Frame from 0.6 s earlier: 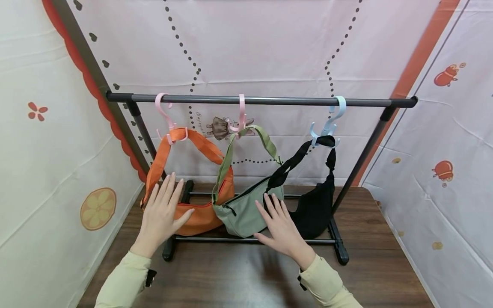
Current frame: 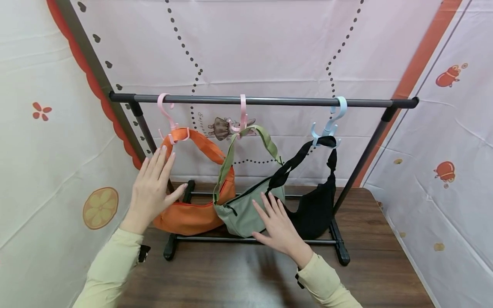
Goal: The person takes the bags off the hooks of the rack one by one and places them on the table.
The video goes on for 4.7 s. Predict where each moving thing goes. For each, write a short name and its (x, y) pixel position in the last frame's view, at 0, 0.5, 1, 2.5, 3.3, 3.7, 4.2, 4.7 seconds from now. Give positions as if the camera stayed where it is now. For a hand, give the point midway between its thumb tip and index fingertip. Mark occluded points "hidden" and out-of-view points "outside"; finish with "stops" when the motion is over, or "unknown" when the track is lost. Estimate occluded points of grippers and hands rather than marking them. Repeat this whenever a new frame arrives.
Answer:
left hand: (175, 168) (161, 122) (157, 102) stops

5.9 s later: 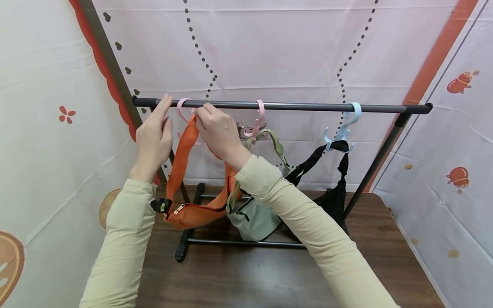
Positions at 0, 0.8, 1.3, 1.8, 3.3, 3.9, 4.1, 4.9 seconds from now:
orange shoulder bag: (200, 216) (203, 226) (202, 230) (202, 230) (194, 243) (193, 251) (187, 252) (165, 256)
left hand: (166, 107) (166, 211) (175, 237) (177, 238) (141, 253) (141, 254) (133, 252) (99, 258)
right hand: (193, 115) (192, 126) (190, 127) (193, 128) (217, 149) (215, 167) (223, 178) (232, 226)

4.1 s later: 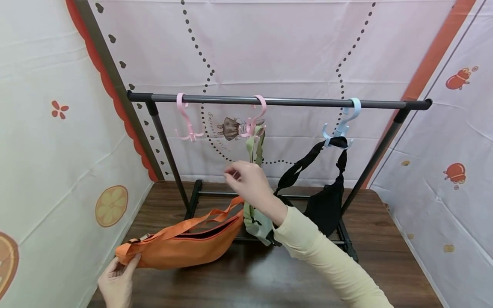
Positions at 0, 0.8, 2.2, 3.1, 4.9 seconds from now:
orange shoulder bag: (185, 250) (164, 252) (156, 257) (165, 260) (169, 261)
left hand: (130, 250) (95, 257) (85, 263) (110, 249) (116, 251)
right hand: (221, 175) (230, 223) (204, 254) (202, 264) (199, 264)

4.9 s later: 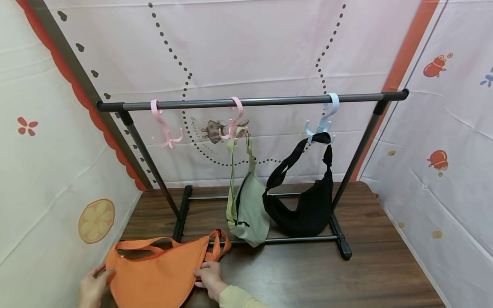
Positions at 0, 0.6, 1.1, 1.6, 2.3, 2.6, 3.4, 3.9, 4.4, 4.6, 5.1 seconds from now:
orange shoulder bag: (157, 274) (156, 276) (156, 277) (164, 300) stops
right hand: (191, 272) (193, 276) (198, 271) (209, 262) (245, 241) (247, 236) (251, 226) (240, 227) (238, 216) (241, 199) (247, 150)

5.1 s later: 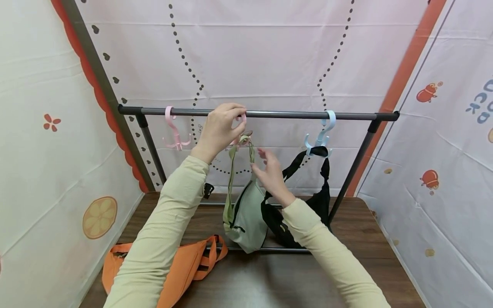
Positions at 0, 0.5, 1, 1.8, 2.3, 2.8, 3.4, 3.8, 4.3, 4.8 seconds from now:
left hand: (241, 114) (241, 115) (241, 114) (242, 114) (242, 113) (241, 113) (229, 164) (221, 211) (221, 233) (222, 236)
right hand: (250, 156) (243, 143) (247, 140) (251, 124) (254, 120) (255, 127) (260, 136) (262, 138) (264, 140) (263, 144)

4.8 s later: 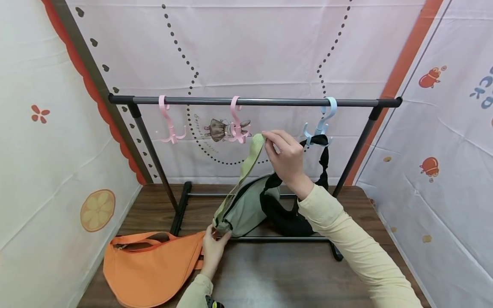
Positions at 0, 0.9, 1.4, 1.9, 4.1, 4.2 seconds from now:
green shoulder bag: (245, 210) (241, 208) (234, 209) (224, 218) hidden hidden
left hand: (221, 228) (212, 224) (193, 233) (178, 243) unknown
right hand: (261, 134) (261, 132) (260, 132) (250, 150) (247, 214) (246, 214)

